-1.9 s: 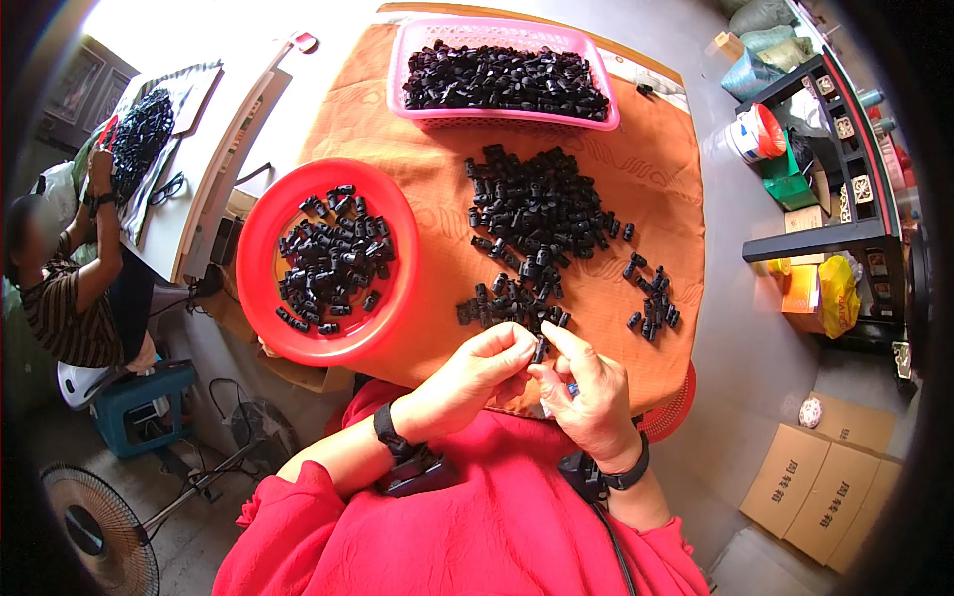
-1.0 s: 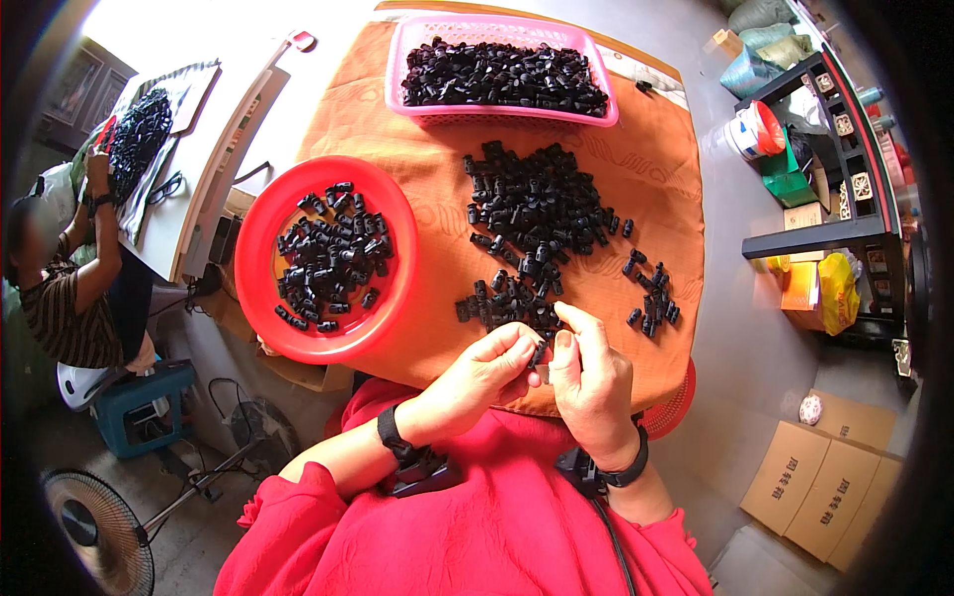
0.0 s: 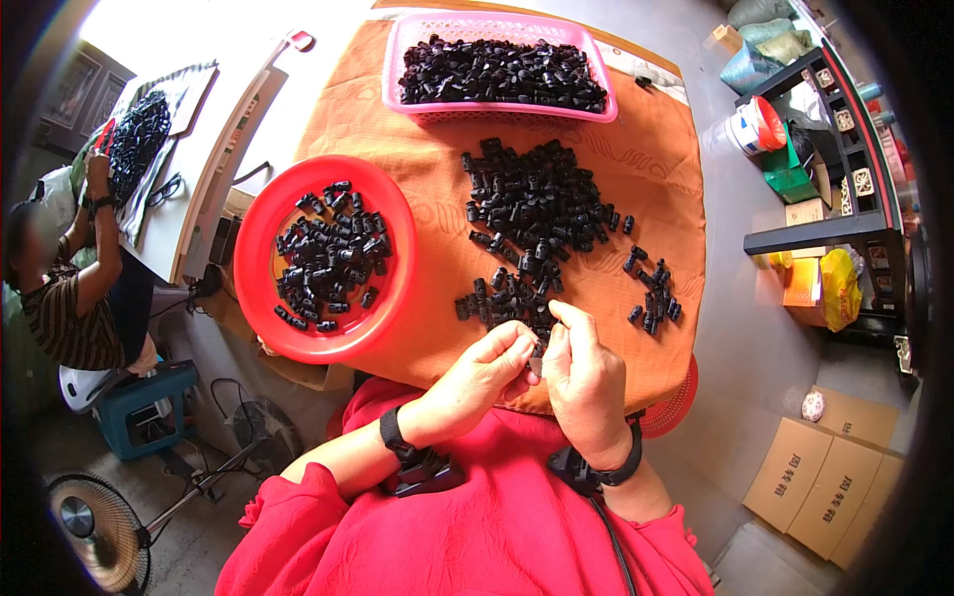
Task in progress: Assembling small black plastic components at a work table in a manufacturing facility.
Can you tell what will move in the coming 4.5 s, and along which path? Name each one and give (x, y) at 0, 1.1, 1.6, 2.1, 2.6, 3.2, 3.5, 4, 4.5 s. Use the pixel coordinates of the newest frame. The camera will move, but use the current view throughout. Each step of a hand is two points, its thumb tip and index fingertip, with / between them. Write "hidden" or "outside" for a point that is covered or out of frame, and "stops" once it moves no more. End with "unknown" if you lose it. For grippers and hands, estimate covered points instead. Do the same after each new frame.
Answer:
small black plastic connector: (537, 350) (534, 357) (534, 348) (530, 364) (500, 374) hidden hidden hidden hidden
small flat metal blade: (537, 365) (539, 375) (550, 395) (545, 420) (535, 421) (571, 392) (566, 391) (558, 392) (540, 386)
left hand: (526, 336)/(533, 352) (527, 339)/(537, 354) (522, 334)/(529, 350) (514, 355)/(527, 363) (488, 363)/(495, 369) (343, 263)/(321, 231) (464, 318)/(466, 287) (472, 315)/(468, 293) (472, 315)/(463, 295)
right hand: (556, 332)/(559, 306) (562, 339)/(558, 315) (536, 364)/(548, 335) (529, 386)/(533, 342) (529, 384)/(525, 352) (572, 356)/(566, 342) (570, 358)/(565, 345) (561, 360)/(556, 348) (545, 356)/(541, 347)

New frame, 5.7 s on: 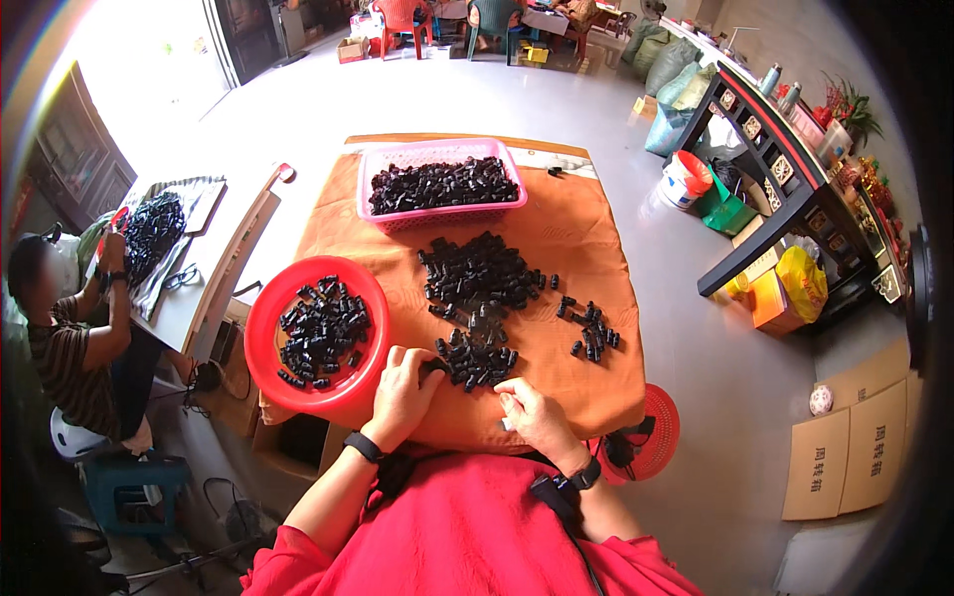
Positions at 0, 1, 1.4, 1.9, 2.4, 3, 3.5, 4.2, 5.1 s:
small black plastic connector: (431, 365) (431, 365) (430, 368) (426, 366) (447, 409) (471, 418) stops
small flat metal blade: (508, 425) (508, 425) (507, 427) (511, 425) (515, 433) (501, 453) (499, 455) (501, 455) (494, 463)
left hand: (439, 375)/(429, 358) (439, 374)/(430, 357) (438, 377)/(429, 360) (438, 373)/(426, 358) (444, 396)/(452, 407) (464, 407)/(479, 420) (461, 412)/(473, 424) (464, 417)/(479, 426) (464, 411)/(483, 415)
right hand: (504, 398)/(501, 392) (504, 400)/(502, 394) (503, 401)/(501, 395) (506, 400)/(503, 392) (506, 405)/(501, 396) (483, 422)/(476, 407) (481, 418)/(467, 408) (486, 419)/(475, 408) (478, 436)/(472, 396)

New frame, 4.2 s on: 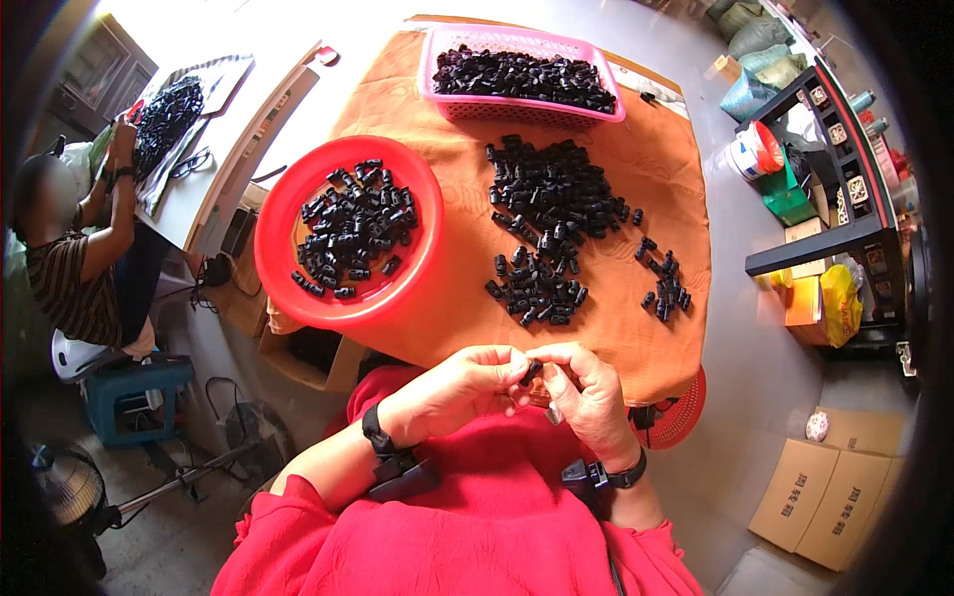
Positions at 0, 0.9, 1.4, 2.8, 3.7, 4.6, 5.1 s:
small black plastic connector: (531, 372) (535, 364) (535, 365) (526, 353) stops
small flat metal blade: (553, 414) (543, 424) (539, 413) (526, 369) stops
left hand: (521, 362)/(533, 375) (521, 355)/(540, 361) (525, 359)/(541, 365) (515, 338)/(531, 354) (514, 338)/(526, 356) (519, 341)/(529, 355) (516, 344)/(524, 362)
right hand: (544, 369)/(532, 352) (529, 386)/(534, 337) (534, 375)/(529, 349) (542, 340)/(541, 307) (536, 337)/(538, 309) (543, 336)/(548, 306) (542, 343)/(549, 310)

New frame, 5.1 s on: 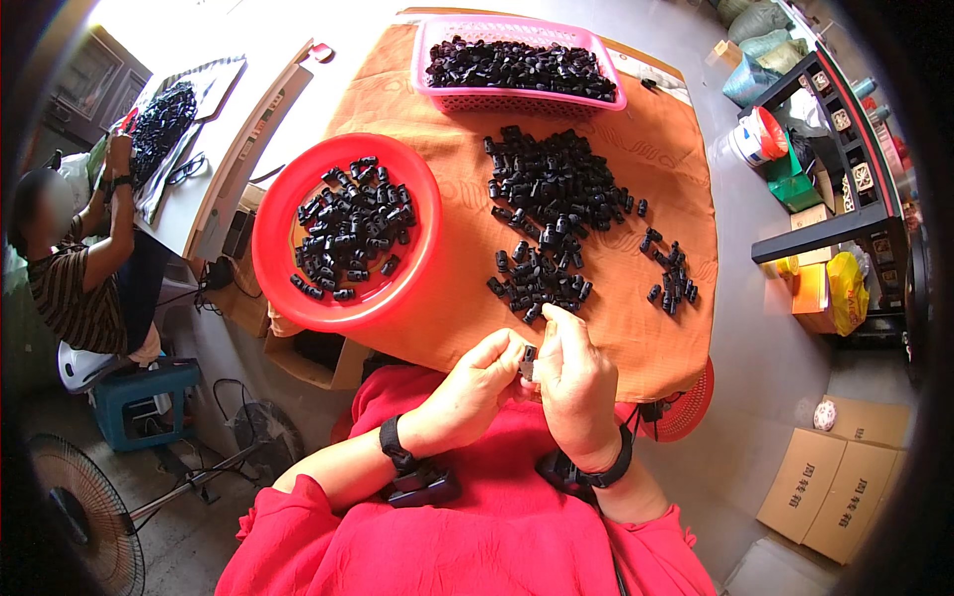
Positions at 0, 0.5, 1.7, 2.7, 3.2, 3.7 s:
small black plastic connector: (496, 286) (496, 286) (496, 286) (506, 300) (535, 351) (539, 343)
small flat metal blade: (526, 368) (558, 368) (537, 397) (558, 367) (555, 401) (545, 409)
left hand: (519, 343)/(528, 361) (520, 345)/(534, 362) (522, 348)/(531, 366) (507, 303)/(496, 301) (523, 337)/(523, 364) (520, 335)/(524, 348)
right hand: (546, 341)/(552, 308) (577, 332)/(578, 305) (540, 349)/(541, 351) (568, 326)/(565, 328) (546, 358)/(544, 333) (548, 367)/(552, 336)

